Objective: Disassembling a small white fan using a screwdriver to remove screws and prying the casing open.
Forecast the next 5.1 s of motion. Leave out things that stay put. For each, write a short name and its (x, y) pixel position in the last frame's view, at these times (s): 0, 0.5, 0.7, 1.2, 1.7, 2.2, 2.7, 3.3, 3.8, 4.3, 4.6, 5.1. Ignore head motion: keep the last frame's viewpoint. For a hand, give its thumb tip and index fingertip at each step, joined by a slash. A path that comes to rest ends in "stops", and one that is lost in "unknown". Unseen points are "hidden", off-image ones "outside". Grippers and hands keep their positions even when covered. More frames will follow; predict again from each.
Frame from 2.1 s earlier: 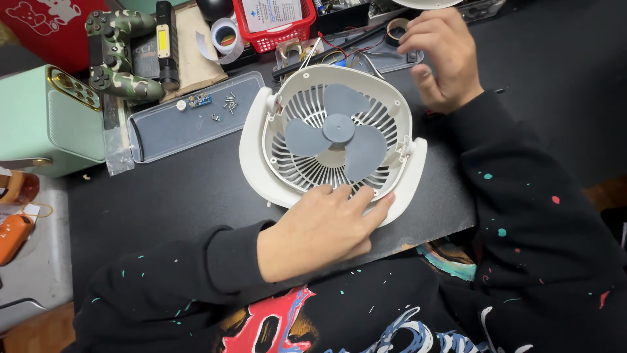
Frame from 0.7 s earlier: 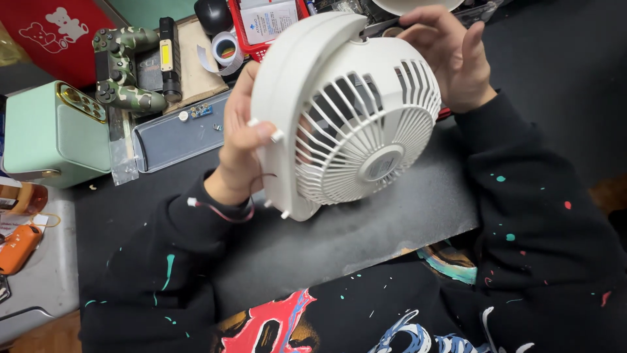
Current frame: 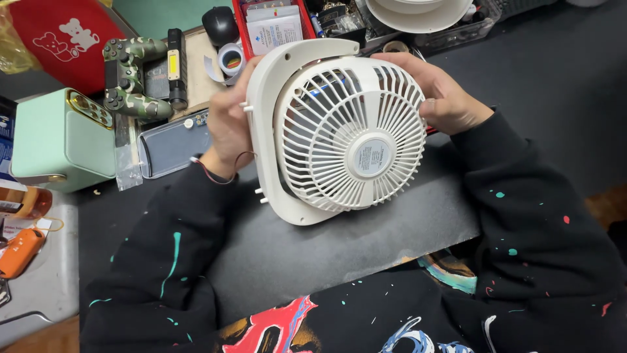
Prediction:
small white fan: (338, 132) (335, 137) (334, 138) (336, 146) (343, 165) (340, 185) (340, 192) (348, 196) (349, 199) (346, 197) stops
red-handled screwdriver: (432, 129) hidden hidden hidden hidden hidden (445, 130) (321, 115) (282, 80) (276, 77) (276, 78) (285, 77)
left hand: (241, 94)/(281, 62) (247, 105)/(270, 65) (249, 106)/(276, 59) (259, 105)/(285, 72) (270, 126)/(301, 114) (280, 143)/(301, 141) (277, 150)/(291, 151) (287, 152)/(302, 139) (289, 129)/(295, 137) (290, 127)/(301, 122) stops
right hand: (421, 109)/(373, 59) (421, 133)/(373, 64) (422, 132)/(372, 69) (416, 124)/(367, 88) (408, 132)/(371, 104) (413, 139)/(383, 102) (433, 126)/(425, 127) (338, 95)/(328, 95) (301, 65)/(290, 50) (287, 81)/(282, 63) (286, 92)/(275, 72) (285, 107)/(288, 73)

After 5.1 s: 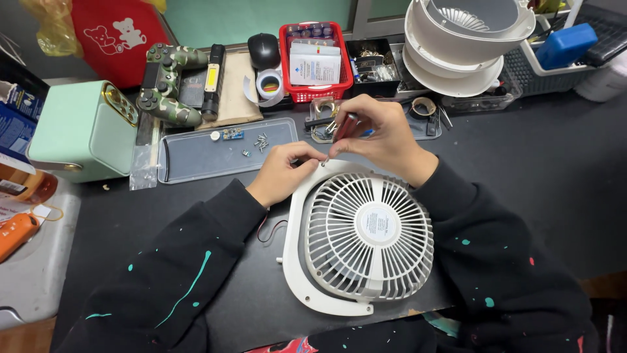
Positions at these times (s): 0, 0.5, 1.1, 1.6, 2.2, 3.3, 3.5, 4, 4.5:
small white fan: (359, 236) (359, 238) (356, 238) (351, 242) stops
red-handled screwdriver: (342, 130) (338, 130) (332, 131) (337, 142) (344, 140) (343, 141) (340, 141) (339, 143) (345, 145)
left hand: (316, 160)/(326, 158) (319, 163)/(328, 159) (311, 164)/(324, 167) stops
right hand: (325, 150)/(334, 121) (333, 136)/(320, 115) (326, 140)/(315, 109) (325, 146)/(329, 129) (331, 143)/(331, 114) (332, 147)/(335, 121) (340, 145)/(337, 118) (332, 149)/(328, 126) (329, 147)/(334, 126)

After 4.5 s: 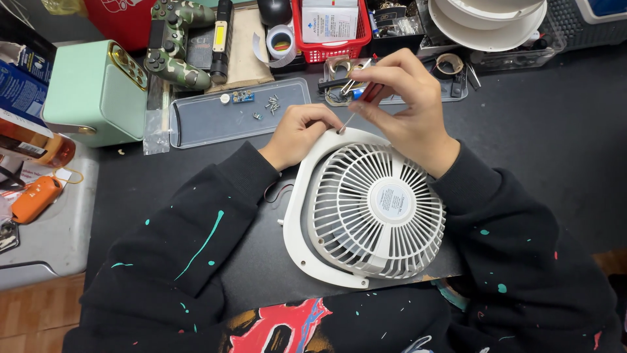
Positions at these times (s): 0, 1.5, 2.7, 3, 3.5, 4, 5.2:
right hand: (348, 101)/(354, 75) (357, 106)/(355, 74) (367, 108)/(361, 74) (350, 109)/(357, 75) (363, 97)/(359, 68) (372, 103)/(364, 66) (376, 107)/(367, 69)

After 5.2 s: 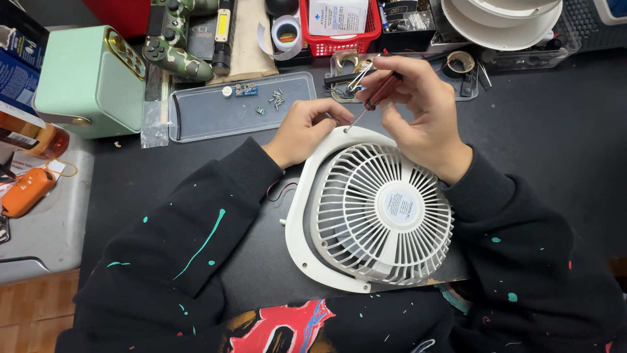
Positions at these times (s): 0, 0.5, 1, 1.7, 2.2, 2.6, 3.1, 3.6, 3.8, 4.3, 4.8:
small white fan: (369, 210) (370, 211) (370, 211) (370, 212) (371, 213) (370, 213) (368, 209) (389, 211) (391, 210) (393, 201) (391, 200)
red-handled screwdriver: (375, 98) (373, 97) (373, 96) (377, 98) (379, 100) (378, 100) (378, 104) (421, 94) (428, 113) (336, 145) (325, 154)
left hand: (331, 122)/(352, 121) (331, 122)/(352, 121) (330, 123)/(351, 123) (331, 125)/(353, 124) (332, 125)/(352, 124) (331, 126)/(352, 125) (335, 152)/(319, 135) (339, 168)/(364, 118) (336, 192)/(362, 135) (340, 139)/(348, 145) (335, 147)/(330, 152)
right hand: (386, 104)/(380, 64) (377, 98)/(380, 53) (379, 96)/(374, 64) (382, 102)/(380, 65) (386, 103)/(381, 73) (385, 101)/(381, 72) (385, 104)/(381, 68) (425, 95)/(458, 38) (431, 117)/(464, 66) (337, 150)/(316, 135) (321, 164)/(311, 156)

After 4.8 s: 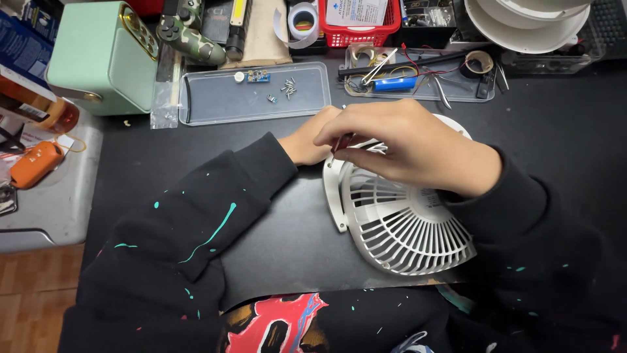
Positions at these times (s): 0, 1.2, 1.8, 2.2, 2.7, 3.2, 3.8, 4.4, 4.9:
red-handled screwdriver: (340, 143) (347, 142) (344, 139) (344, 138) (337, 139) (337, 148) (343, 147) (344, 139) (338, 129)
right hand: (335, 154)/(326, 145) (334, 158)/(337, 147) (329, 160)/(336, 138) (339, 139)/(330, 132) (333, 147)/(317, 136) (333, 158)/(323, 144) (329, 152)/(322, 136) (346, 141)/(337, 139) (337, 136)/(323, 110)

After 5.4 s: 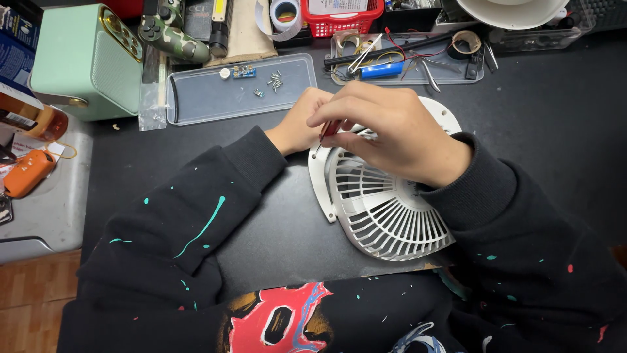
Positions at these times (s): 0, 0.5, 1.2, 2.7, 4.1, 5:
red-handled screwdriver: (328, 130) (327, 136) (332, 143) (322, 143) (329, 129) (329, 134)
left hand: (338, 126)/(329, 133) (326, 124)/(325, 134) (346, 128)/(328, 129) (339, 127)/(330, 126) (330, 125)/(325, 135) (328, 123)/(330, 131)
right hand: (323, 135)/(315, 121) (329, 144)/(309, 125) (328, 145)/(320, 144) (320, 142)/(301, 139) (340, 132)/(315, 125) (345, 137)/(305, 119)

